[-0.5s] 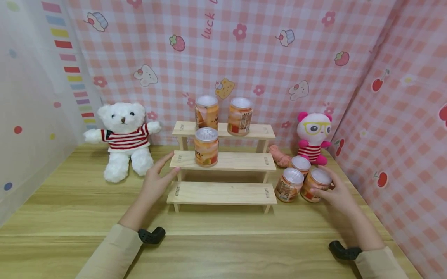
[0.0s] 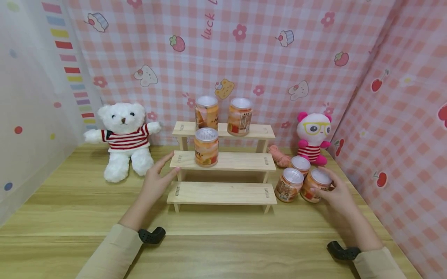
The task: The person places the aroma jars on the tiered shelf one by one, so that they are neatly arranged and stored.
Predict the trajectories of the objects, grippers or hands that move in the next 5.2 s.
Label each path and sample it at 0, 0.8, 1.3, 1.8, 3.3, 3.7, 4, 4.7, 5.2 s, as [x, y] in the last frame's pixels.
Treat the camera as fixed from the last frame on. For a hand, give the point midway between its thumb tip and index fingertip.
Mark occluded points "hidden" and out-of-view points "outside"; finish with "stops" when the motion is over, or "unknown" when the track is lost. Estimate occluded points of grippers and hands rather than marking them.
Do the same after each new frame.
orange aroma jar with silver lid: [316, 185] [323, 179] [323, 171] [304, 162] [244, 152] [241, 150] stops
right hand: [310, 175] [318, 169] [316, 161] [298, 152] [239, 143] [235, 141] [234, 139] [240, 141] [262, 148]

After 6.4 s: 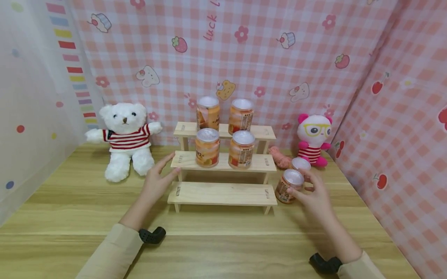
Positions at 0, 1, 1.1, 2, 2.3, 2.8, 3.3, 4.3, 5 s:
orange aroma jar with silver lid: [289, 187] [289, 187] [289, 187] [295, 185] [299, 183] [297, 178] [276, 180] [224, 183] [207, 185]
right hand: [289, 177] [287, 180] [287, 179] [293, 176] [295, 173] [295, 171] [274, 173] [222, 176] [205, 178]

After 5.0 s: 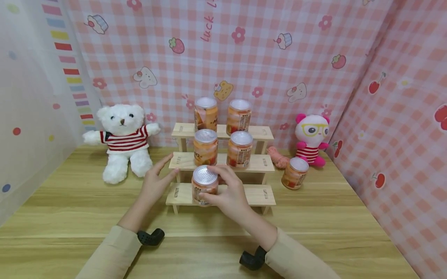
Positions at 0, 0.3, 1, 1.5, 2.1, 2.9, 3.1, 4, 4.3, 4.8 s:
orange aroma jar with silver lid: [295, 174] [295, 174] [295, 174] [295, 174] [295, 174] [295, 174] [295, 174] [292, 168] [284, 170] [260, 177]
right hand: [203, 179] [203, 178] [203, 178] [232, 175] [283, 162] [291, 164] [292, 164] [292, 159] [285, 160] [262, 168]

